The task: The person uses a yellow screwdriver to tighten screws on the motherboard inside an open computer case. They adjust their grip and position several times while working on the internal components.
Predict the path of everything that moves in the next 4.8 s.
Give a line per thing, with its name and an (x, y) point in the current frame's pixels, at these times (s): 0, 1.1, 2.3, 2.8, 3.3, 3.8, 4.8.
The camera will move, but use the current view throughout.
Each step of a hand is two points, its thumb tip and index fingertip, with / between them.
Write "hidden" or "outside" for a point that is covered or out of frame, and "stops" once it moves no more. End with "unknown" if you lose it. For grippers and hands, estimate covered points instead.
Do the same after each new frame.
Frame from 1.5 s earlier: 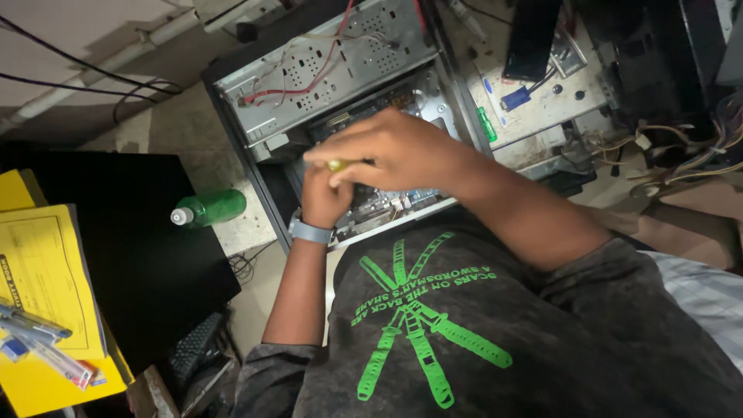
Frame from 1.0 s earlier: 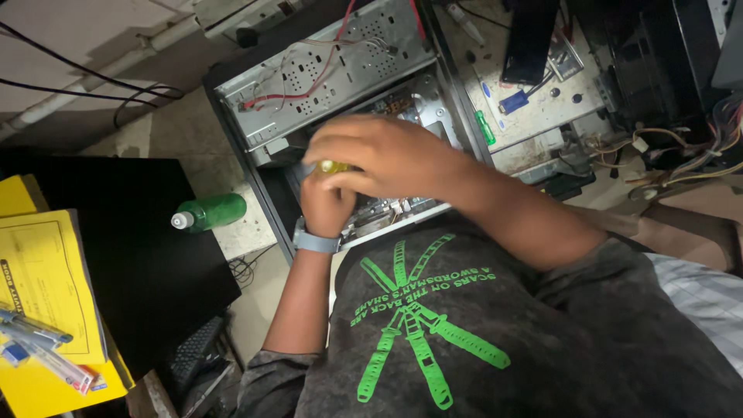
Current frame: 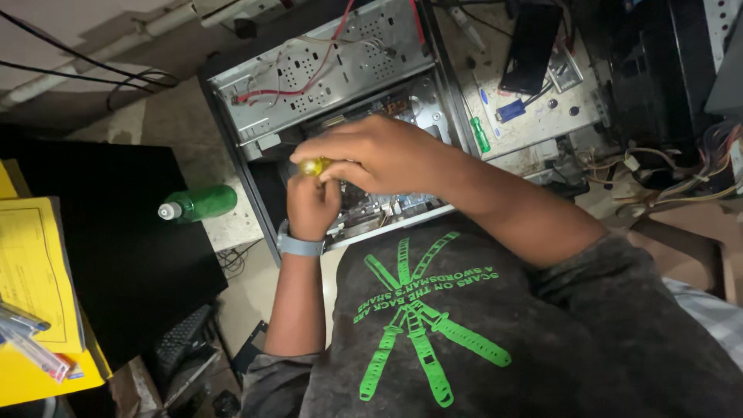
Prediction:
yellow screwdriver: (313, 167) (319, 166) (342, 173) (347, 157) (343, 183) (343, 176) (339, 165)
left hand: (335, 173)/(333, 174) (341, 167)/(334, 159) (353, 168)/(351, 166) (361, 167)/(356, 154) (360, 185)/(356, 170) (347, 190)/(355, 176) (356, 177)/(355, 165)
right hand: (325, 176)/(299, 155) (314, 181)/(318, 154) (361, 179)/(327, 161) (333, 172)/(356, 144) (366, 184)/(330, 173) (366, 191)/(331, 169) (352, 181)/(351, 147)

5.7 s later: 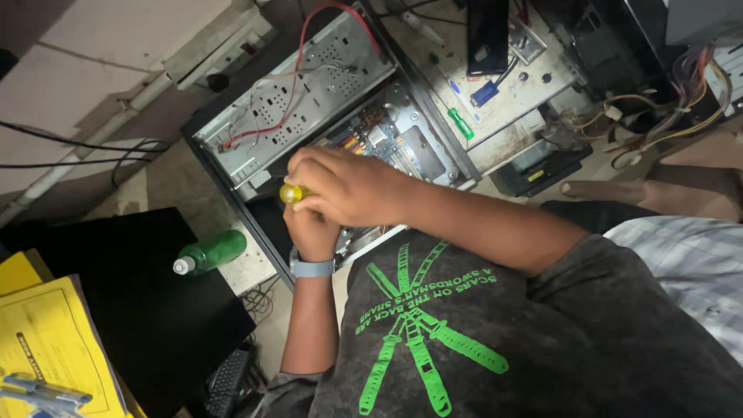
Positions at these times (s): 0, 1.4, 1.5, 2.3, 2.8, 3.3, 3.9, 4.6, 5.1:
yellow screwdriver: (295, 194) (316, 209) (318, 210) (338, 181) (317, 205) (320, 209) (325, 196) (309, 184) (293, 189)
left hand: (334, 191)/(324, 182) (336, 205)/(334, 191) (335, 206)/(338, 191) (340, 190)/(338, 183) (333, 197)/(324, 183) (335, 202)/(334, 187) (335, 201)/(338, 189) (327, 192)/(323, 183) (321, 193)/(318, 187)
right hand: (300, 207)/(299, 181) (324, 219)/(297, 201) (326, 221)/(298, 205) (339, 195)/(316, 176) (329, 220)/(302, 205) (329, 223)/(310, 204) (330, 214)/(314, 195) (300, 204)/(315, 174) (295, 198)/(272, 177)

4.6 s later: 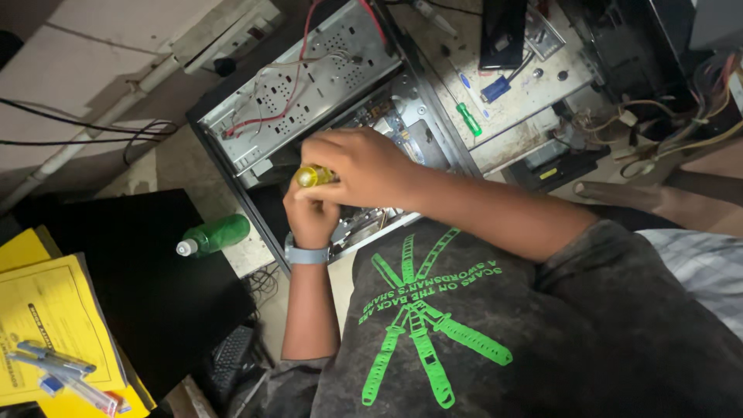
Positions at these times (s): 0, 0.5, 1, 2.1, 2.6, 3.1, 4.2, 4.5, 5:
yellow screwdriver: (313, 176) (297, 181) (297, 185) (306, 206) (309, 208) (310, 207) (312, 211) (313, 210) (312, 200)
right hand: (304, 196)/(319, 166) (299, 190)/(276, 169) (303, 190)/(273, 166) (321, 202)/(287, 199) (324, 206)/(290, 200) (328, 203)/(293, 200) (327, 210)/(292, 203) (327, 211)/(294, 202) (318, 217)/(299, 192)

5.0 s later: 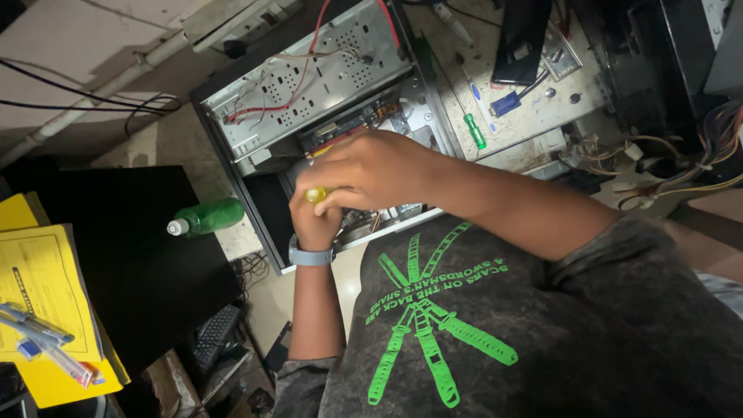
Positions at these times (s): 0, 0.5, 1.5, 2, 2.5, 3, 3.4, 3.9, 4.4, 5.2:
yellow screwdriver: (318, 195) (313, 186) (323, 179) (328, 175) (322, 177) (317, 172) (316, 172) (328, 169) (438, 135) (455, 112)
left hand: (334, 189)/(332, 178) (340, 185)/(332, 179) (341, 184)/(334, 168) (346, 180)/(341, 173) (342, 182)/(344, 180) (337, 177)/(330, 168) (340, 178)/(335, 177) (345, 174)/(342, 167) (358, 197)/(338, 155) (356, 195)/(345, 154)
right hand: (324, 213)/(307, 188) (308, 206)/(314, 171) (341, 196)/(297, 189) (316, 195)/(322, 163) (343, 183)/(310, 166) (321, 191)/(305, 158) (317, 187)/(305, 166) (320, 182)/(306, 158) (450, 134)/(449, 123) (501, 106)/(505, 97)

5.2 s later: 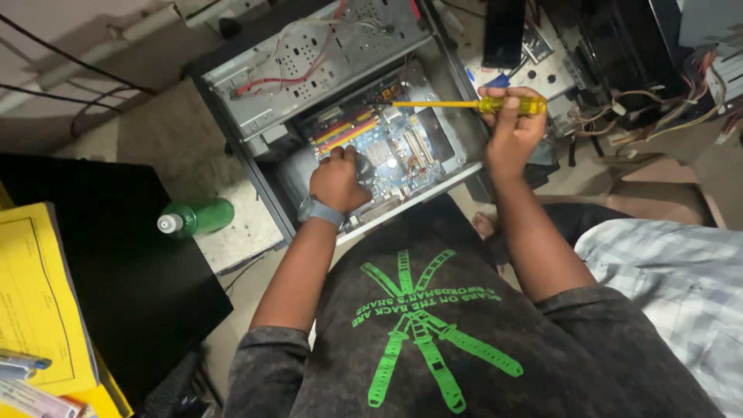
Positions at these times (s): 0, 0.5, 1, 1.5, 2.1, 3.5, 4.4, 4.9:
left hand: (360, 190)/(350, 149) (359, 189)/(350, 146) (374, 178)/(356, 146) (373, 174)/(356, 142) (374, 174)/(356, 142) (397, 139)/(394, 128) (338, 219)/(328, 206) (343, 216)/(331, 203)
right hand: (512, 98)/(513, 90) (519, 95)/(519, 87) (530, 92)/(525, 84) (539, 89)/(533, 83) (535, 86)/(531, 79) (530, 89)/(527, 80) (527, 81)/(525, 73) (525, 80)/(526, 73)

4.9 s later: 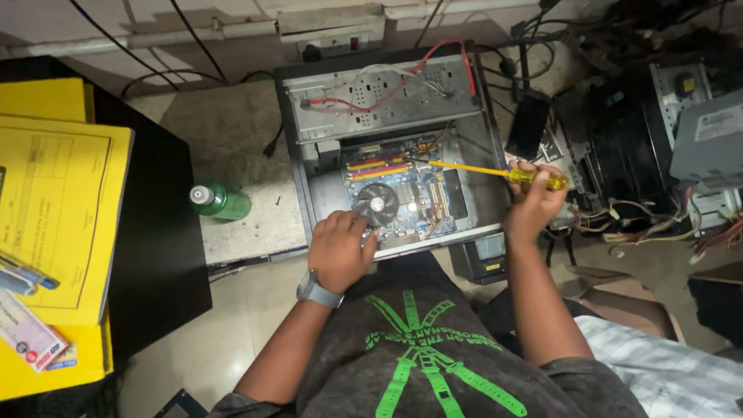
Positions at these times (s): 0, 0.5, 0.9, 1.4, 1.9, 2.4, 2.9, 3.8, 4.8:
yellow screwdriver: (490, 172) (441, 202) (373, 256) (351, 247) (346, 245) (341, 247) (339, 245) (334, 243) (331, 244)
left hand: (374, 236)/(365, 222) (387, 235)/(376, 201) (363, 252)/(376, 250) (324, 232)/(336, 235) (327, 235)/(337, 239) (325, 235)/(336, 238) (324, 233)/(335, 237) (306, 235)/(320, 235) (311, 237)/(325, 238)
right hand: (545, 173)/(545, 168) (521, 215)/(508, 214) (440, 283)/(433, 264) (394, 259)/(393, 250) (374, 213)/(374, 193) (374, 205)/(382, 202) (402, 163)/(406, 185) (458, 186)/(463, 198) (466, 196)/(470, 207)

